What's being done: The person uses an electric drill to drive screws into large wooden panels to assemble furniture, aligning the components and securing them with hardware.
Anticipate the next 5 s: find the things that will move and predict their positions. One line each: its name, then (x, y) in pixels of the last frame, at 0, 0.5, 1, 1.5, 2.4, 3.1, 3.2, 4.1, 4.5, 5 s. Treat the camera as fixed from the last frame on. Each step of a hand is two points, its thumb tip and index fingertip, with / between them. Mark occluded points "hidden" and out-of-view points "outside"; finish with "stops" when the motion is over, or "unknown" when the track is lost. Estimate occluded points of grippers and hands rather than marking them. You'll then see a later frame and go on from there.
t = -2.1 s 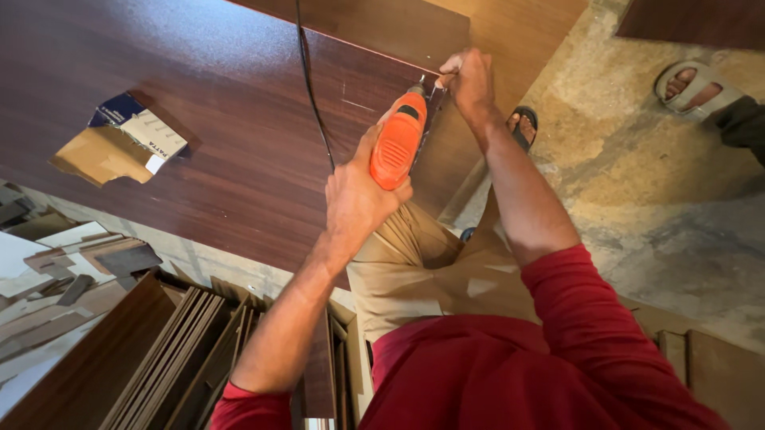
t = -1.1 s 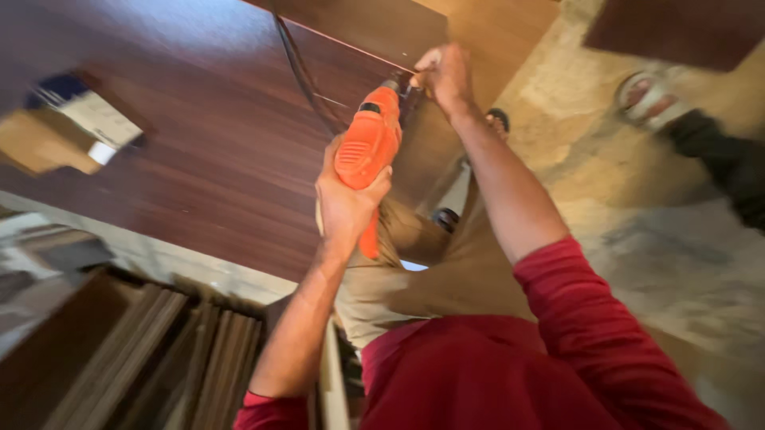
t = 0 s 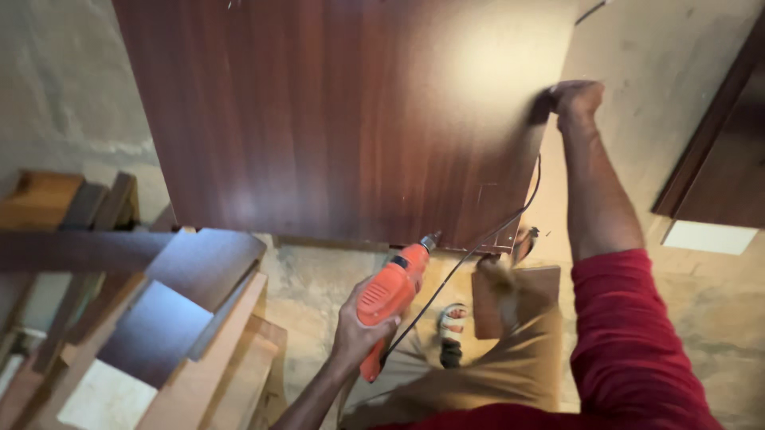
orange electric drill: (391, 290) (426, 285) (501, 278) (468, 303) (573, 239) (598, 154) (599, 154) (619, 119) (621, 110) (620, 95)
silver screw: hidden hidden hidden hidden (559, 167) (533, 118) (531, 120) (534, 120) (531, 122) (534, 115)
left hand: (397, 320)/(382, 278) (441, 306)/(418, 284) (539, 307)/(505, 295) (493, 329)/(459, 307) (606, 280)/(550, 241) (632, 184)/(574, 153) (631, 183)/(574, 150) (646, 151)/(592, 108) (652, 137)/(595, 103) (648, 117)/(593, 89)
right hand: (574, 80)/(561, 81) (552, 38)/(570, 51) outside outside (561, 156)/(554, 158) (530, 125)/(517, 129) (530, 126)/(516, 131) (534, 123)/(520, 131) (529, 126)/(521, 131) (534, 129)/(530, 117)

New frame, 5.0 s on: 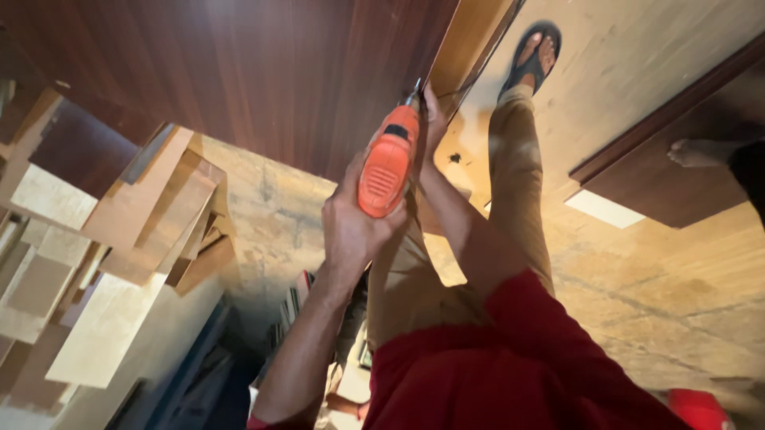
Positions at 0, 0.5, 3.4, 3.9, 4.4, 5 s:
orange electric drill: (390, 162) (392, 157) (296, 154) (278, 123) (418, 180) (478, 170)
left hand: (400, 196)/(369, 146) (407, 188)/(374, 141) (310, 189)/(291, 166) (289, 176)/(264, 128) (428, 251)/(379, 169) (496, 249)/(434, 162)

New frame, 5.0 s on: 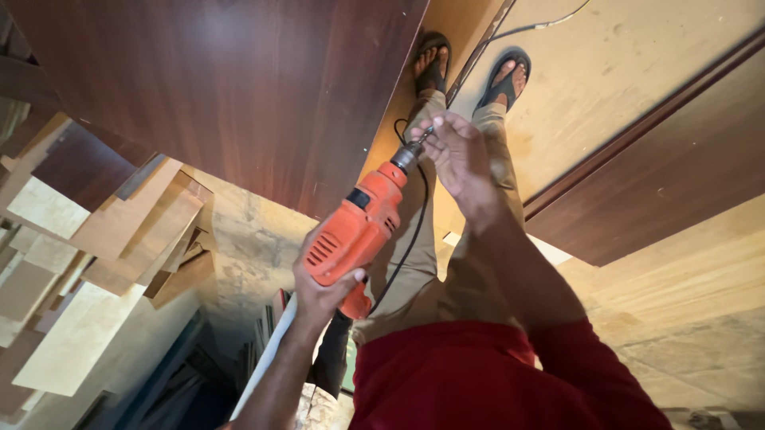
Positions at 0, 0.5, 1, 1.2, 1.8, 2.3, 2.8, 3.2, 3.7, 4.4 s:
orange electric drill: (356, 227) (363, 112) (365, 101) (365, 94) (366, 86) (382, 67) (385, 57) (391, 80) (399, 79) (386, 74)
silver screw: (428, 131) (410, 4) outside outside outside outside outside outside outside (418, 21)
left hand: (360, 271)/(335, 220) (378, 157)/(337, 102) (374, 149)/(337, 92) (372, 144)/(338, 84) (371, 133)/(337, 69) (386, 116)/(356, 41) (398, 106)/(362, 38) (420, 118)/(369, 43) (414, 131)/(371, 65) (393, 129)/(351, 59)
right hand: (441, 120)/(437, 120) (416, 22)/(405, 20) (421, 21)/(410, 23) (421, 20)/(410, 23) (418, 20)/(409, 22) (423, 20)/(418, 22) (412, 34)/(416, 20) (438, 27)/(406, 39) (421, 23)/(398, 26) (423, 22)/(412, 18)

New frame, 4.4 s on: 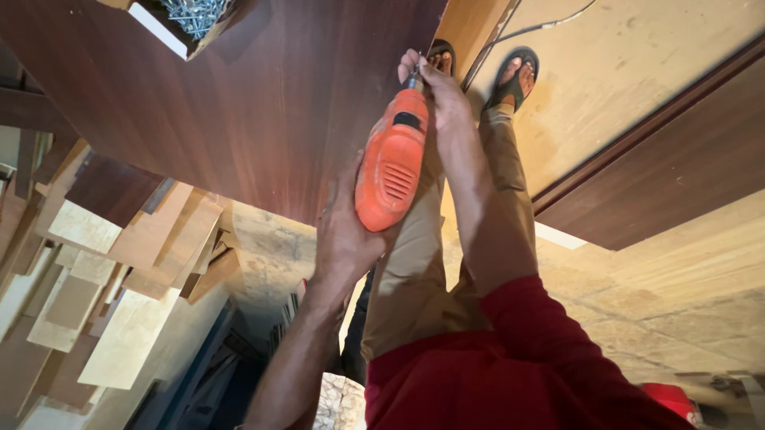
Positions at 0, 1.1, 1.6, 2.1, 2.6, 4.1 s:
orange electric drill: (392, 162) (370, 173) (375, 180) (370, 174) (371, 162) (383, 140)
left hand: (402, 212)/(358, 150) (372, 228)/(340, 163) (369, 229)/(340, 168) (368, 225)/(337, 164) (371, 206)/(341, 154) (380, 191)/(356, 141)
right hand: (424, 58)/(413, 54) (419, 69)/(406, 67) (419, 69)/(406, 64) (420, 69)/(405, 65) (420, 71)/(408, 65) (415, 81)/(414, 75)

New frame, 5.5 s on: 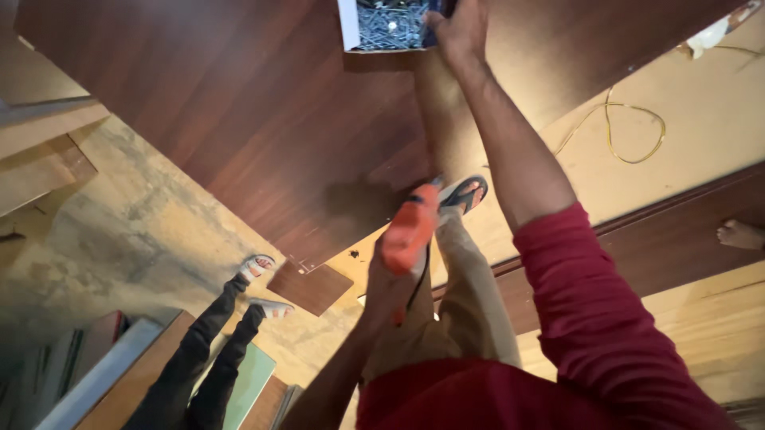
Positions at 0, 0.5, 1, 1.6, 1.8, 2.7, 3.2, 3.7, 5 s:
orange electric drill: (410, 229) (353, 239) (415, 240) (572, 282) (636, 271) outside outside outside outside
blue cardboard box of screws: (388, 24) (570, 1) outside outside stops
left hand: (410, 277)/(398, 245) (367, 282)/(349, 249) (435, 287)/(421, 256) (611, 341)/(572, 298) (668, 344)/(639, 295) outside outside outside outside
right hand: (436, 17)/outside (491, 2)/outside outside outside (763, 51)/(755, 48) outside outside outside outside

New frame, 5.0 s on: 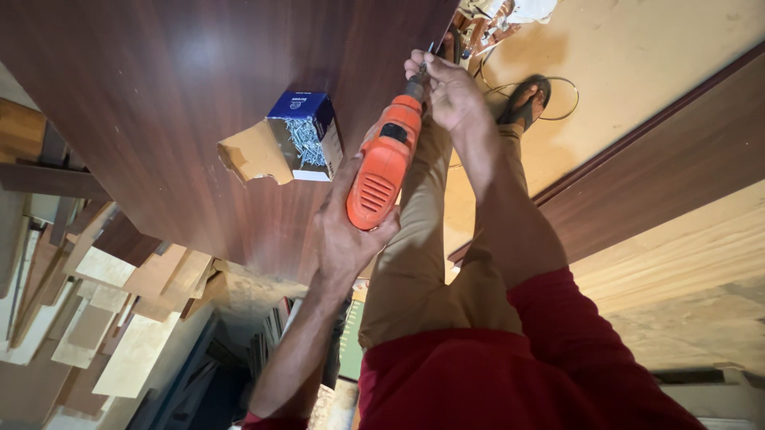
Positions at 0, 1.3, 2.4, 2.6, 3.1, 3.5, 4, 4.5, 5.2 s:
orange electric drill: (385, 165) (420, 141) (412, 122) (415, 124) (416, 114) (416, 112) (413, 131) (298, 271) (269, 289)
blue cardboard box of screws: (299, 139) (299, 139) (299, 139) (299, 139) (299, 139) (299, 139) (299, 139) (302, 139) (284, 149)
left hand: (396, 207)/(359, 154) (430, 185)/(396, 120) (425, 165)/(393, 105) (429, 160)/(396, 105) (434, 146)/(402, 104) (439, 141)/(401, 103) (446, 150)/(406, 119) (322, 298)/(287, 278) (285, 317)/(269, 297)
right hand: (431, 57)/(421, 53) outside (428, 43)/(436, 27) (428, 47)/(435, 28) (430, 48)/(434, 30) (428, 44)/(435, 30) (437, 43)/(443, 38) (314, 140)/(317, 134) (298, 155)/(285, 148)

